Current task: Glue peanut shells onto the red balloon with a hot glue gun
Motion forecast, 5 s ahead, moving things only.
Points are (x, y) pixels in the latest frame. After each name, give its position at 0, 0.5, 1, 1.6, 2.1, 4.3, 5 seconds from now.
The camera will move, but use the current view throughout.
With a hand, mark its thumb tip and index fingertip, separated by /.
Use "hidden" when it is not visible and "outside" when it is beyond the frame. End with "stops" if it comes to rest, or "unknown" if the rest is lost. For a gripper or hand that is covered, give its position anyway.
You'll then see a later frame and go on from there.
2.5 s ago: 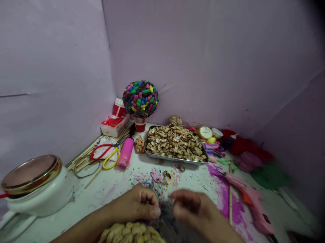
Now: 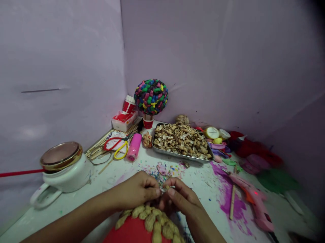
red balloon with peanut shells: (143, 228) (143, 228) (166, 225) (166, 217) (167, 222) hidden (166, 217)
peanut shell piece: (164, 191) (183, 199) (207, 208) outside (194, 230) hidden hidden
left hand: (167, 194)/(160, 206) (164, 193)/(154, 208) outside/(169, 188) (147, 237)/(169, 178) (145, 242)/(168, 182) unknown
right hand: (166, 186)/(164, 189) (226, 195)/(218, 195) (203, 201)/(188, 200) outside/(209, 237) (200, 238)/(192, 223) unknown

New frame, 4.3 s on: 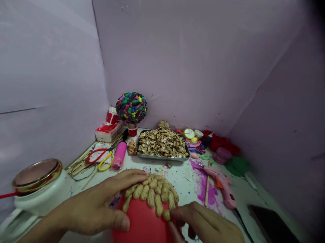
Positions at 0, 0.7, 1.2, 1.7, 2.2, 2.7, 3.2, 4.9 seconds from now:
red balloon with peanut shells: hidden (146, 212) (147, 212) (146, 211) (146, 213) (147, 213) (147, 213) (139, 216)
peanut shell piece: hidden hidden (167, 212) (166, 215) (167, 223) hidden hidden (172, 196)

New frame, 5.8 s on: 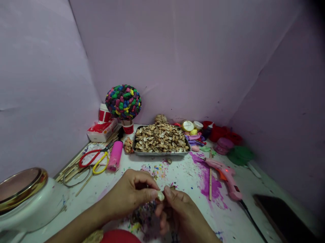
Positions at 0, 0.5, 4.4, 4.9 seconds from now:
peanut shell piece: (160, 196) (157, 182) (165, 179) (166, 172)
red and yellow scissors: hidden hidden (142, 184) (141, 178)
left hand: (161, 194)/(162, 195) (158, 183)/(155, 187) (137, 186)/(151, 178) (143, 181)/(153, 174)
right hand: (163, 186)/(156, 205) (154, 187)/(157, 183) (164, 178)/(164, 179) (167, 175)/(166, 167)

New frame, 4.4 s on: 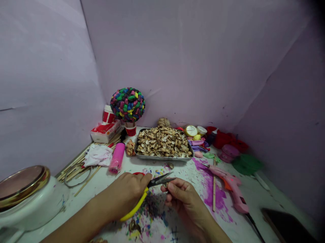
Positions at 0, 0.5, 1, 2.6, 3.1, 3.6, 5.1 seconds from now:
peanut shell piece: (167, 185) (168, 178) (167, 181) (170, 177) (153, 199) (131, 228) (159, 188)
red and yellow scissors: (144, 189) (142, 182) hidden (132, 164) (101, 157) (74, 167) (91, 163)
left hand: (138, 190)/(152, 182) (144, 185)/(155, 178) unknown
right hand: (166, 183)/(166, 185) (169, 181)/(168, 172) stops

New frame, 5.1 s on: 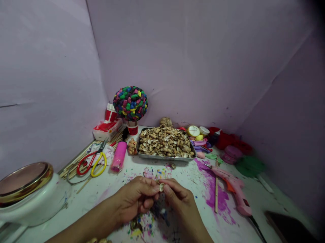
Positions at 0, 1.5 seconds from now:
left hand: (160, 190)/(158, 194) (161, 183)/(155, 191)

